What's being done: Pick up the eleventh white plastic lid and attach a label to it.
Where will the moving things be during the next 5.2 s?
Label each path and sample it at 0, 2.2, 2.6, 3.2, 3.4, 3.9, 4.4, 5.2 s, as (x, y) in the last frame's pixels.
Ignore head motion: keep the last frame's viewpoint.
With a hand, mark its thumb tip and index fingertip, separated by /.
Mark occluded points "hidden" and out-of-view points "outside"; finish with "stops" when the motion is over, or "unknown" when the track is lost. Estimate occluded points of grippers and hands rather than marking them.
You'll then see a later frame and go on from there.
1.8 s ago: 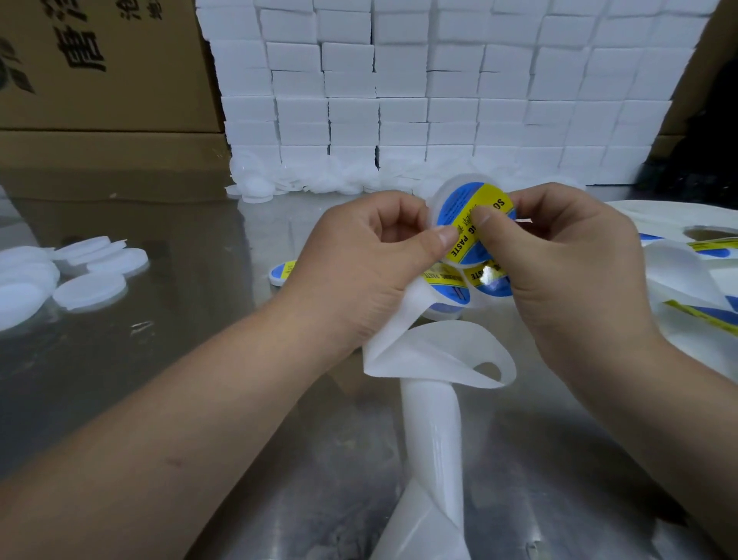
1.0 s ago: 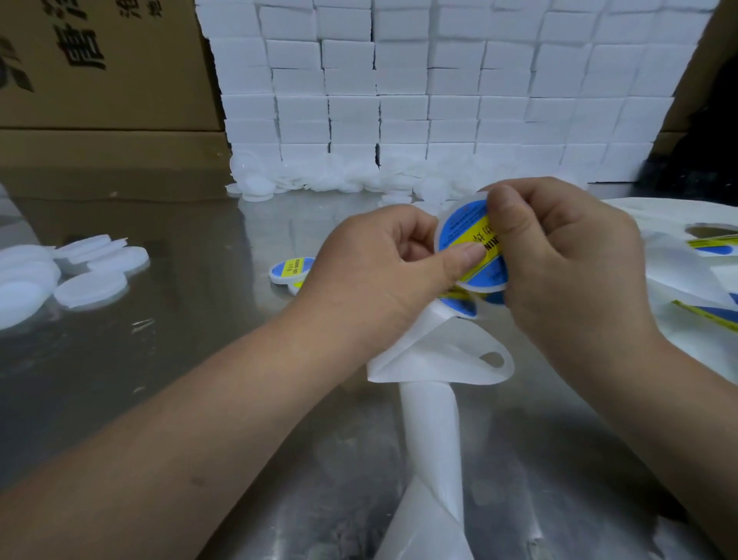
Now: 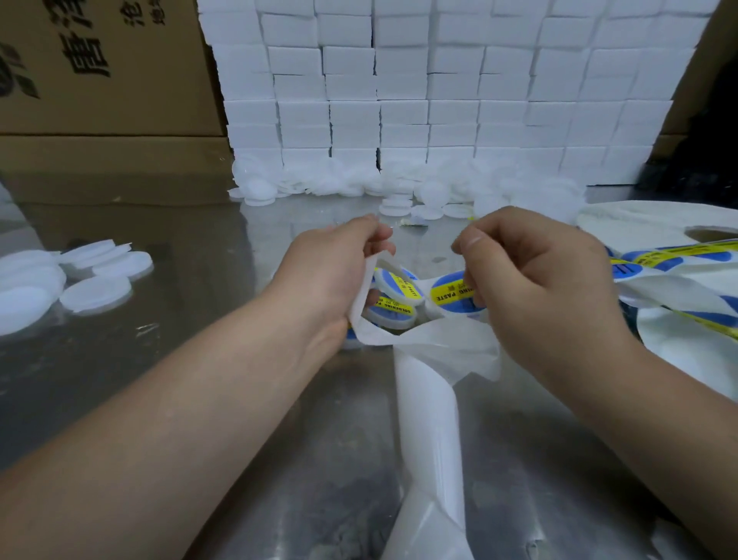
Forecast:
white plastic lid: hidden hidden hidden (394, 206) (412, 245) (380, 244) (338, 229) (349, 236)
round blue and yellow label: hidden hidden (508, 207) (478, 212) (469, 230) (440, 236) (390, 209) (414, 218)
round blue and yellow label: hidden hidden (455, 257) (434, 263) (445, 273) (425, 298) (467, 255) (455, 271)
white label backing strip: (429, 358) hidden (415, 306) (420, 348) (428, 350) (428, 363) (444, 346) (480, 379)
left hand: (377, 215)/(394, 231) (440, 219)/(425, 192) (439, 178)/(435, 192) (423, 186)/(452, 179) (447, 234)/(457, 210) (429, 232)/(419, 241) (362, 192)/(366, 237) (389, 205)/(377, 230)

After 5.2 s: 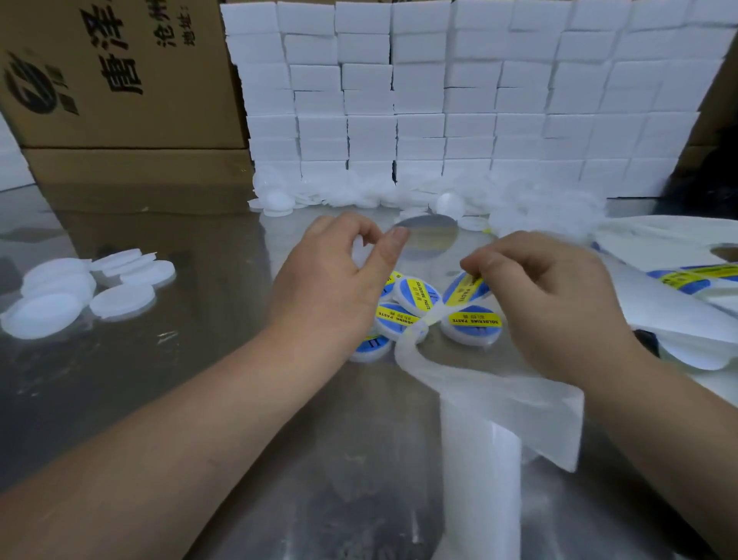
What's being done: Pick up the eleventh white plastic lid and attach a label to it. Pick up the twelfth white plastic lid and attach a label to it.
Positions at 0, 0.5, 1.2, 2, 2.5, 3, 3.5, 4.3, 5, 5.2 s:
white plastic lid: (362, 252) (373, 252) (382, 258) (397, 261) (399, 263) (403, 265) (399, 261) (409, 282) hidden hidden
round blue and yellow label: (426, 236) (447, 254) (415, 261) (408, 270) (409, 270) (409, 272) (405, 267) (413, 283) hidden hidden
round blue and yellow label: (466, 289) (467, 290) (446, 314) (440, 325) (440, 324) (439, 325) (439, 324) (444, 319) (468, 251) (449, 257)
white label backing strip: (490, 398) (515, 417) (510, 433) (508, 444) (508, 446) (512, 446) (504, 443) (433, 456) (439, 407) (438, 411)
left hand: (401, 223)/(389, 246) (441, 278)/(401, 239) (380, 239)/(407, 214) (420, 243)/(424, 217) (424, 248)/(429, 220) (427, 255)/(434, 227) (424, 245)/(436, 223) (423, 240)/(415, 242) (431, 264)/(440, 256) (430, 271)/(427, 273)
right hand: (483, 256)/(456, 285) (466, 251)/(459, 269) (437, 277)/(415, 270) (429, 283)/(406, 270) (430, 286)/(408, 278) (429, 292)/(405, 278) (430, 284)/(406, 276) (440, 265)/(424, 284) (475, 265)/(479, 212) (470, 261)/(477, 222)

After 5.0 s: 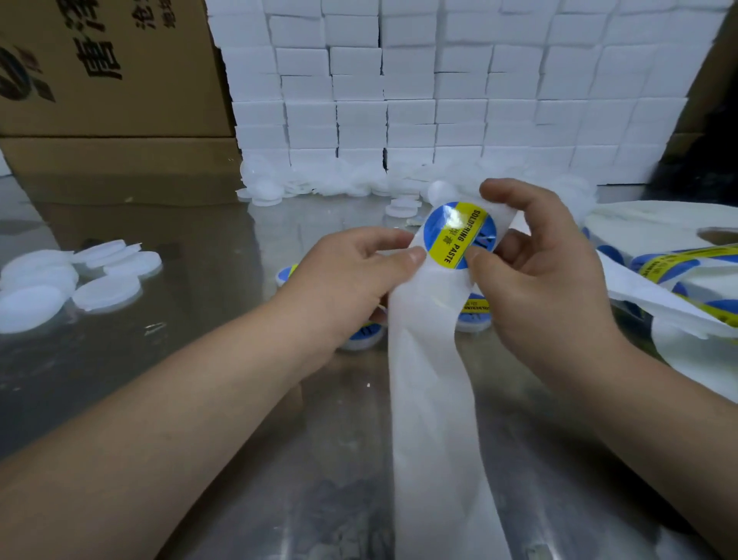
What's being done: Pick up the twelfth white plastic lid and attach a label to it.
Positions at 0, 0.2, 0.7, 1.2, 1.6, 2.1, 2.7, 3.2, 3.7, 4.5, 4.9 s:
white plastic lid: hidden hidden hidden hidden hidden (387, 154) (384, 200) (380, 262) hidden hidden (352, 243)
round blue and yellow label: (460, 236) (441, 242) (437, 250) (453, 248) (438, 252) (438, 229) (440, 239) (423, 234) (381, 215) (394, 216) (430, 239)
white label backing strip: (432, 393) (430, 396) (435, 397) (450, 366) (435, 334) (445, 358) (457, 391) (454, 395) (451, 370) (442, 374) (450, 398)
left hand: (422, 250)/(431, 242) (422, 257)/(419, 259) (426, 271)/(415, 271) (383, 196)/(401, 186) (391, 213)/(388, 209) (381, 141)/(393, 146) (420, 237)/(454, 236) (430, 244)/(431, 254) (358, 188)/(358, 238) (368, 195)/(354, 264) (421, 229)/(391, 233)
right hand: (467, 250)/(471, 195) (462, 246)/(469, 205) (420, 253)/(409, 273) (456, 275)/(433, 252) (447, 294)/(414, 255) (438, 252)/(422, 253) (436, 252)/(430, 279) (430, 272)/(407, 277) (466, 259)/(469, 216) (477, 266)/(429, 261) (467, 217)/(444, 257)

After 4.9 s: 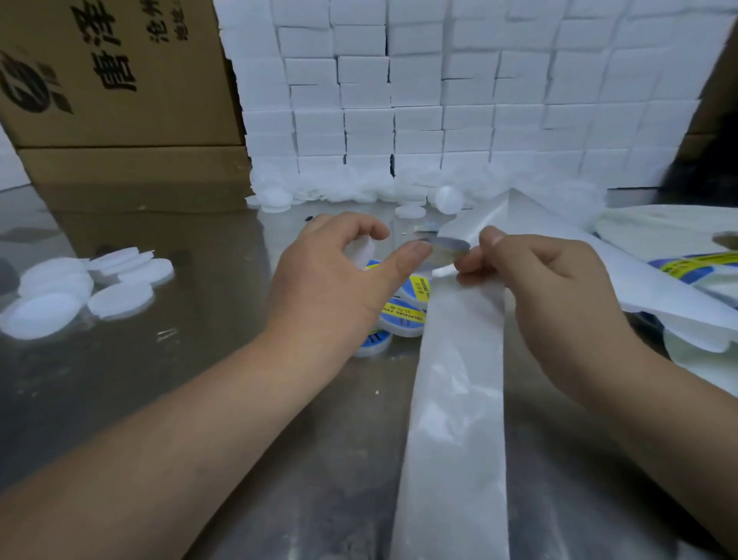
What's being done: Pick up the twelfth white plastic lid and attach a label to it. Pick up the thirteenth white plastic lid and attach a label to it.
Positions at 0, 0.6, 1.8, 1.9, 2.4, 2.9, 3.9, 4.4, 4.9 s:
white plastic lid: (360, 251) (372, 250) (388, 250) (390, 257) (391, 259) (393, 259) (356, 231) (419, 283) hidden
round blue and yellow label: (438, 246) (444, 245) (401, 265) (401, 264) (402, 266) (403, 266) (360, 231) (420, 281) hidden
white label backing strip: (459, 387) (459, 387) (459, 387) (459, 387) (459, 387) (459, 387) (459, 387) (459, 387) (438, 396)
left hand: (429, 236)/(399, 240) (405, 274)/(388, 233) (360, 204)/(407, 219) (358, 206)/(415, 225) (416, 242)/(421, 225) (422, 247)/(425, 222) (377, 204)/(360, 171) (434, 243)/(445, 252) (391, 218)/(406, 219)
right hand: (475, 224)/(452, 264) (465, 241)/(458, 264) (422, 279)/(408, 269) (422, 280)/(408, 270) (422, 283)/(406, 272) (425, 284)/(407, 276) (456, 249)/(449, 291) (432, 259)/(430, 301) (431, 288)/(409, 258)

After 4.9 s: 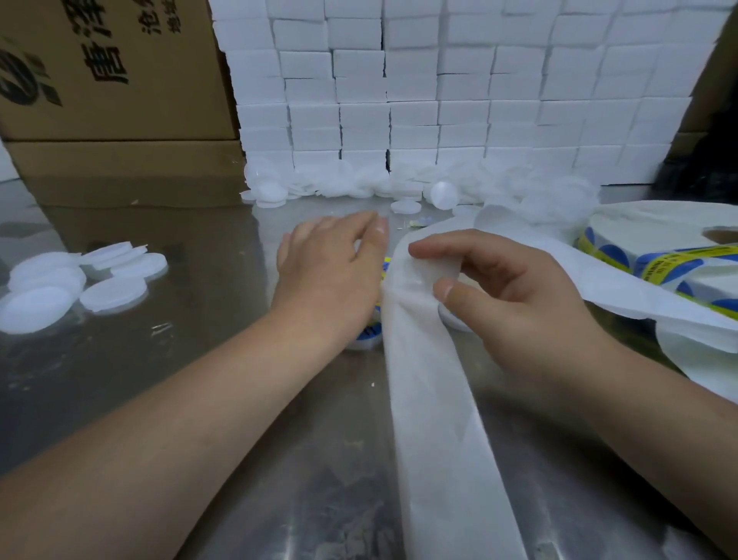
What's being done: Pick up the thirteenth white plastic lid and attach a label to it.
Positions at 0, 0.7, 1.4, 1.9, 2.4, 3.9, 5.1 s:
white label backing strip: (434, 387) (391, 374) (476, 361) (471, 369) hidden hidden hidden
left hand: (387, 211)/(402, 212) (378, 213)/(394, 193) (418, 266)/(431, 290) (386, 204)/(388, 224) unknown
right hand: (426, 281)/(405, 251) (501, 200)/(455, 258) (526, 219)/(506, 200) (493, 231)/(484, 247) unknown

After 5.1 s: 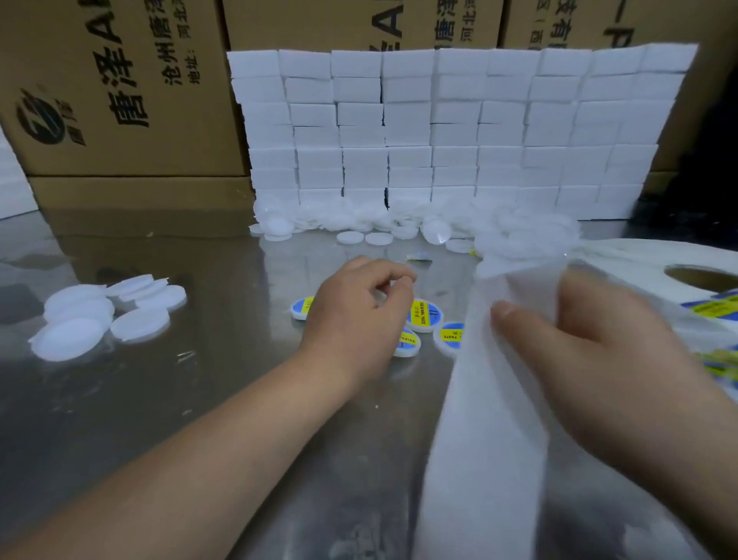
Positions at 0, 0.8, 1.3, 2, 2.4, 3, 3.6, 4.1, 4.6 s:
white plastic lid: hidden hidden hidden hidden (375, 258) (392, 303) (376, 293) (362, 285) (357, 273)
round blue and yellow label: hidden hidden hidden (456, 246) (410, 257) (424, 284) (402, 248) (426, 270) (448, 256)
white label backing strip: hidden hidden hidden (463, 396) (426, 391) (439, 403) (470, 395) stops
roll of blue and yellow labels: (675, 286) (675, 286) (656, 289) (605, 295) stops

